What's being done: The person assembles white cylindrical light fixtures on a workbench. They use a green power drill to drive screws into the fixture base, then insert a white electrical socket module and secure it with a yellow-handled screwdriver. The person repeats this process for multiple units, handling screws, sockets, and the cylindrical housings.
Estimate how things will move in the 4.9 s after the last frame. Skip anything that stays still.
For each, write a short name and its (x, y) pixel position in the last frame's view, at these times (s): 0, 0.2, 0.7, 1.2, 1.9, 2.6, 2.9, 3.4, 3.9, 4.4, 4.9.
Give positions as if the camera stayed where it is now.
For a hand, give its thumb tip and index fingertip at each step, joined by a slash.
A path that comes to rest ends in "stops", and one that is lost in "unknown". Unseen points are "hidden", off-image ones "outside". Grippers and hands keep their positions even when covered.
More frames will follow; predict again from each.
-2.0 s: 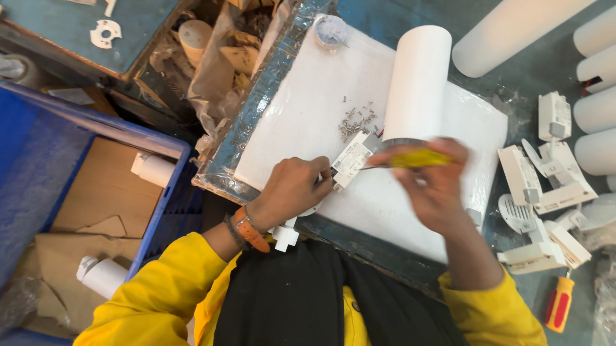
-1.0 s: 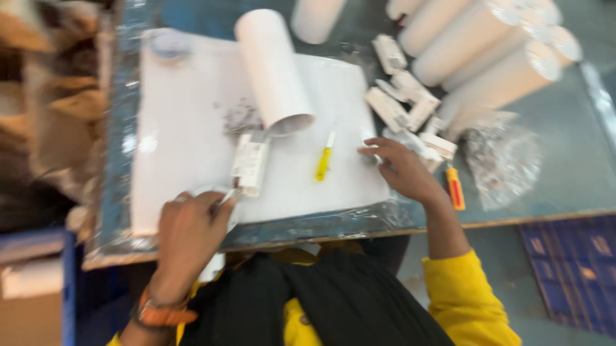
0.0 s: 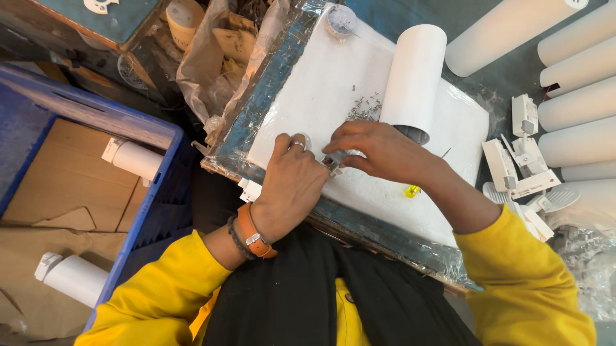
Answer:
white rectangular driver module: (343, 157) (340, 157) (340, 159) (342, 155) (349, 142) (350, 144) (350, 145) (369, 128) (390, 109) (413, 88) (438, 117)
white vented cap with track adapter: (272, 175) (273, 174) (279, 170) (288, 186) (294, 188) (297, 186) (297, 186) (302, 187) (305, 135) (473, 9) (484, 75)
small grey terminal cover: (333, 160) (331, 160) (335, 160) (335, 161) hidden hidden hidden hidden hidden (454, 69) (485, 113)
left hand: (312, 173)/(308, 179) (311, 173)/(307, 176) (309, 176)/(309, 177) (321, 197)/(315, 190) (329, 198)/(328, 189) (327, 200)/(323, 192) (326, 200)/(322, 195) (334, 206)/(331, 189) (329, 162)/(333, 156) (463, 28)/(477, 20) (466, 131)/(473, 93)
right hand: (344, 166)/(327, 151) (338, 169)/(324, 157) (341, 170)/(325, 157) (343, 163)/(330, 158) (351, 163)/(335, 156) (350, 165)/(341, 160) (347, 162)/(344, 163) (348, 170)/(348, 163) (351, 163)/(343, 143) (430, 83)/(442, 53) (459, 130)/(477, 99)

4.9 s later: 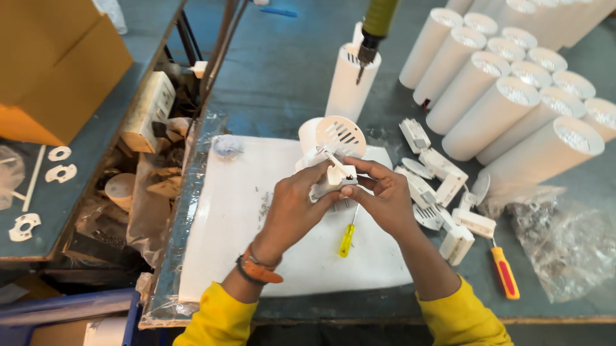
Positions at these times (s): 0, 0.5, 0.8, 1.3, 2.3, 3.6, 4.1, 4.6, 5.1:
white rectangular driver module: (337, 180) (343, 190) (342, 191) (333, 198) (310, 184) (313, 183) (292, 210) (292, 230) (291, 223)
white vented cap with track adapter: (330, 149) (333, 156) (332, 157) (320, 165) (301, 153) (288, 179) (277, 222) (286, 233) (284, 231)
small grey terminal cover: (349, 174) (354, 193) (354, 193) (343, 202) (310, 176) (312, 175) (299, 212) (307, 228) (303, 223)
left hand: (341, 194)/(331, 164) (345, 200)/(337, 178) (344, 199)/(338, 179) (331, 206)/(325, 185) (305, 189)/(300, 162) (290, 182)/(280, 149) (295, 222)/(280, 203) (301, 235)/(293, 212) (300, 231)/(291, 208)
right hand: (345, 191)/(347, 161) (352, 199)/(346, 168) (349, 198)/(347, 172) (335, 206)/(334, 185) (315, 178)/(306, 157) (313, 179)/(308, 159) (306, 219)/(290, 192) (312, 232)/(299, 209) (308, 227)/(297, 206)

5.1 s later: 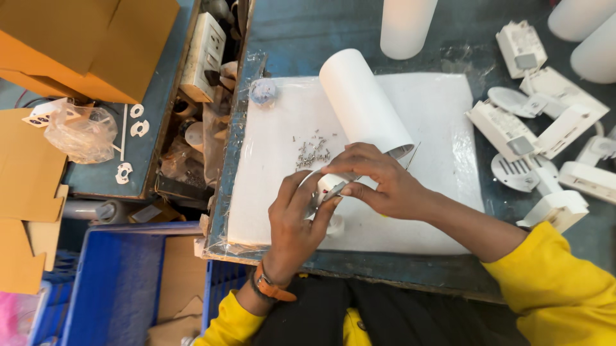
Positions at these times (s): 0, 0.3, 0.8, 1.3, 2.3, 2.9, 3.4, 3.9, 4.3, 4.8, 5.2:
white cylindrical housing: (366, 106) (366, 106) (366, 106) (410, 83) (361, 239) (333, 262) (333, 262) (333, 262) (337, 237) (329, 253) (344, 249)
white rectangular driver module: (337, 183) (351, 162) (377, 154) (447, 80) (342, 255) (350, 241) (350, 241) (350, 241) (352, 239) (352, 255) hidden
white vented cap with track adapter: (314, 199) (299, 204) (409, 115) outside (374, 223) (371, 190) (382, 181) (341, 190) (377, 271) (351, 252) (332, 264)
small grey terminal cover: (334, 191) (333, 174) hidden hidden hidden hidden hidden hidden hidden hidden hidden
left hand: (334, 199)/(320, 174) (313, 201)/(301, 164) (315, 140)/(332, 78) (399, 113)/(421, 63) (379, 278)/(331, 187) (314, 236)/(316, 213) (343, 260)/(338, 220) (349, 212)/(342, 185) (352, 291)/(323, 225) (360, 298)/(316, 208) (382, 297)/(343, 191)
right hand: (342, 195)/(326, 173) (340, 219)/(337, 197) (379, 150)/(416, 97) unknown

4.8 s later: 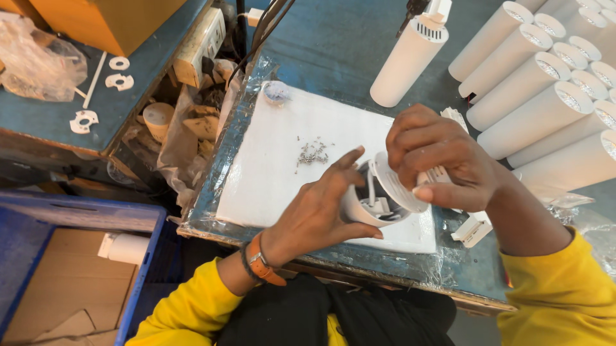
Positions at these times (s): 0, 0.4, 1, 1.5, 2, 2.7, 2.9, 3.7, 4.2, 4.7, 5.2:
white cylindrical housing: (363, 202) (359, 210) (361, 224) (351, 211) (348, 209) (353, 213) (356, 216) (353, 229) (356, 221) (352, 222) (353, 226)
white vented cap with track adapter: (412, 181) (389, 194) (413, 220) (373, 196) (362, 198) (369, 190) (368, 194) (361, 204) (362, 197) (365, 198) (365, 202)
left hand: (380, 238)/(362, 164) (387, 246)/(367, 165) (401, 261)/(388, 184) (354, 235)/(380, 181) (381, 235)/(359, 195) (382, 243)/(355, 207) (381, 251)/(354, 212) (377, 254)/(366, 237) (373, 255)/(375, 227) (376, 256)/(374, 228) (379, 254)/(367, 228)
right hand: (418, 195)/(410, 187) (405, 211)/(383, 162) (412, 228)/(414, 193) (379, 196)/(356, 172) (368, 193)/(343, 174) (369, 128)/(361, 127) (364, 126)/(354, 132) (363, 151)/(340, 162) (365, 144)/(337, 158) (378, 143)/(357, 161) (375, 150)/(354, 164)

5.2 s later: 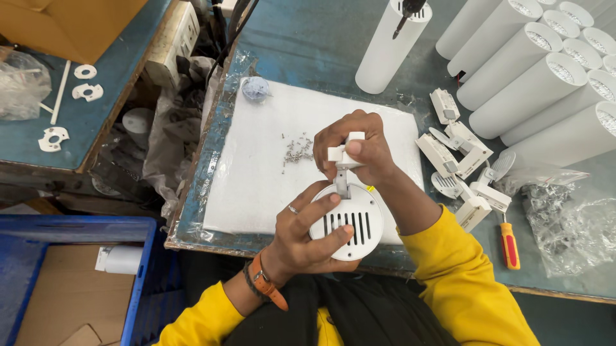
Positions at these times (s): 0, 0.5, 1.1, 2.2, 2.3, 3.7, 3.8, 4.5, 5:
white cylindrical housing: (336, 227) (333, 219) (336, 222) (340, 225) (340, 229) (325, 192) stops
white vented cap with track adapter: (346, 203) (340, 194) (342, 198) (380, 210) (389, 224) (339, 161) (340, 162) (333, 162) (338, 155)
green power drill: (410, 10) (410, 10) (410, 10) (410, 10) (410, 10) (410, 10) (410, 10) (410, 10) (464, 5)
left hand: (365, 253)/(348, 230) (362, 246)/(347, 217) (362, 252)/(347, 224) (381, 260)/(371, 239) (387, 267)/(381, 255) (355, 207)/(339, 183) (355, 208)/(339, 184) (352, 211)/(329, 186) (348, 211)/(337, 191)
right hand: (351, 148)/(332, 163) (347, 135)/(327, 153) (348, 141)/(327, 157) (327, 124)/(324, 121) (323, 129)/(323, 127) (354, 207)/(342, 198) (354, 207)/(340, 197) (416, 22)/(433, 15) (473, 0)/(458, 23)

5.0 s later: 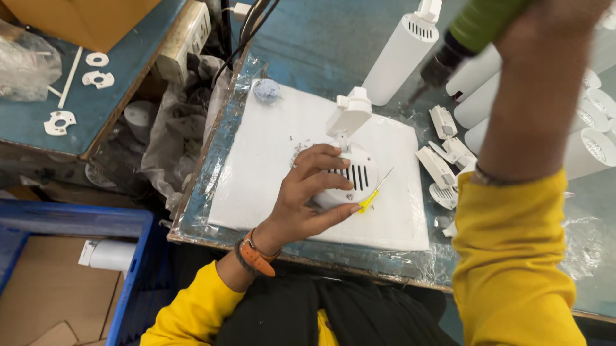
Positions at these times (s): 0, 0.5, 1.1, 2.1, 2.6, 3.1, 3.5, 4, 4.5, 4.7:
white cylindrical housing: (335, 190) (335, 194) (333, 195) (326, 191) (330, 189) (331, 192) (337, 191) (335, 192) (342, 203) (342, 203)
white vented cap with track adapter: (347, 157) (349, 157) (347, 159) (349, 155) (349, 149) (350, 150) (353, 151) (351, 152) (369, 153) (369, 153)
green power drill: (481, 24) (509, 145) (490, 147) (478, 120) (595, 132) (590, 126) outside (549, 92) (542, 102) (533, 106)
left hand: (354, 210)/(346, 189) (356, 210)/(349, 194) (358, 211)/(350, 196) (358, 134)/(340, 74) (376, 118)/(366, 106) (380, 113)/(361, 114) (382, 113)/(366, 113) (379, 116)/(364, 109) (343, 193)/(335, 188) (337, 180)/(327, 175)
right hand: (480, 25)/(465, 45) outside/(513, 144) outside/(492, 128) outside/(489, 140) outside/(467, 122) outside/(468, 115) outside/(456, 113) outside/(520, 70) outside/(509, 95) (615, 87)/(505, 100)

